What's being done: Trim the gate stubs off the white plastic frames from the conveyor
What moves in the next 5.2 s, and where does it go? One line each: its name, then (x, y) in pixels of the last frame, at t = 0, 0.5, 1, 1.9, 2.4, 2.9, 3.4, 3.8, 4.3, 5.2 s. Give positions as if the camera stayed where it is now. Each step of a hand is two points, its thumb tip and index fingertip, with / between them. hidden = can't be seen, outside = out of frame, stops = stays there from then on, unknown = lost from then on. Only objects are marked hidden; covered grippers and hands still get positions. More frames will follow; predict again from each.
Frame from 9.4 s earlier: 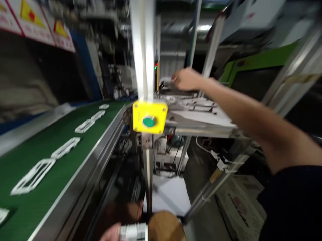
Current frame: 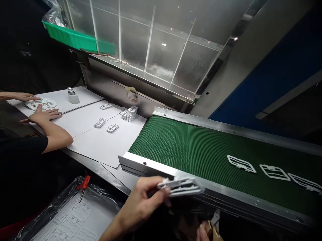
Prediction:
cutters with tan handles: hidden (183, 215) (181, 217) (184, 231) (188, 239) (187, 236) (189, 230) (191, 230) (191, 227) outside
white plastic frame: (181, 187) (152, 219) (152, 216) (155, 225) (157, 229) (154, 231) outside outside (161, 239) outside
left hand: (171, 187)/(176, 203) (138, 225)/(148, 212) (141, 224)/(143, 204) (148, 229)/(140, 202) (148, 231)/(145, 209) (144, 227)/(143, 222) (148, 236)/(146, 210) outside/(147, 208) (145, 239)/(146, 228) outside

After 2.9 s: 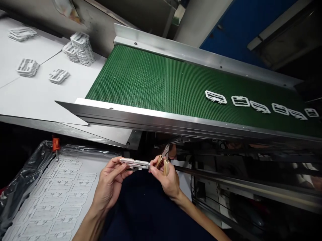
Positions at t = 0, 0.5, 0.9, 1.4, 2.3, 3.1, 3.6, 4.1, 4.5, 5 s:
cutters with tan handles: (164, 159) (166, 155) (168, 155) (168, 153) (151, 169) (160, 178) (160, 174) (174, 156) (171, 160) (170, 164)
white plastic frame: (135, 163) (137, 171) (142, 171) (143, 166) (142, 181) (146, 188) (147, 187) (147, 179) (148, 177) (151, 176)
left hand: (125, 163)/(124, 161) (129, 168)/(125, 152) (134, 171)/(124, 151) (128, 170)/(129, 163) (134, 174)/(135, 178) (143, 176)/(143, 182) (145, 173)/(144, 180) (146, 162)/(150, 165) (146, 159)/(157, 165) (150, 156)/(164, 170)
right hand: (152, 167)/(153, 166) (155, 162)/(156, 160) (157, 161)/(158, 158) (158, 157)/(159, 156) (148, 174)/(147, 174) (173, 179)/(164, 170) (173, 171)/(171, 170) (175, 161)/(180, 162) (172, 164)/(170, 158) (178, 167)/(172, 159)

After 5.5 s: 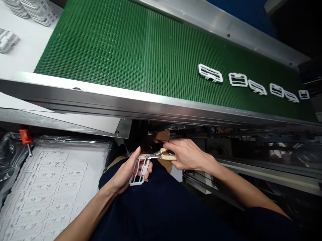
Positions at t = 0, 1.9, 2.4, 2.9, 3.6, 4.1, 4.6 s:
cutters with tan handles: (162, 155) (210, 51) (239, 40) (251, 102) (178, 145) (170, 151) (157, 161)
white plastic frame: (139, 170) hidden hidden (135, 162) (117, 172) (122, 155) (123, 169)
white plastic frame: (210, 73) (215, 63) (231, 68) (228, 140) (145, 146) (153, 176) (144, 185)
right hand: (172, 156)/(169, 153) (213, 73)/(213, 70) (229, 62)/(235, 57) (228, 126)/(239, 119) (163, 154)/(166, 148) (160, 164)/(162, 159) (148, 174)/(152, 170)

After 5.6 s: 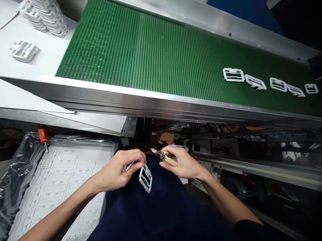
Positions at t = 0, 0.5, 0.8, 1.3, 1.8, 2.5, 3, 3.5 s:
cutters with tan handles: (165, 157) (164, 165) (163, 164) (167, 157) (173, 147) (167, 152) (166, 154) (164, 152)
white plastic frame: (130, 165) (132, 164) (133, 164) (135, 163) (132, 175) (134, 180) (133, 180) (133, 176)
white plastic frame: (146, 178) (148, 179) (149, 180) (148, 176) (141, 163) (142, 165) (141, 165) (140, 160)
left hand: (144, 163)/(143, 169) (140, 165)/(142, 171) (141, 167)/(143, 172) (148, 159)/(146, 164) (145, 149)/(152, 148) (144, 148)/(155, 150) (143, 148)/(154, 149) (141, 144)/(154, 144)
right hand: (163, 165)/(162, 159) (176, 169)/(167, 159) (178, 165)/(170, 158) (176, 159)/(178, 161) (175, 153)/(176, 149) (171, 158)/(166, 148) (171, 158)/(170, 154) (164, 157)/(165, 157)

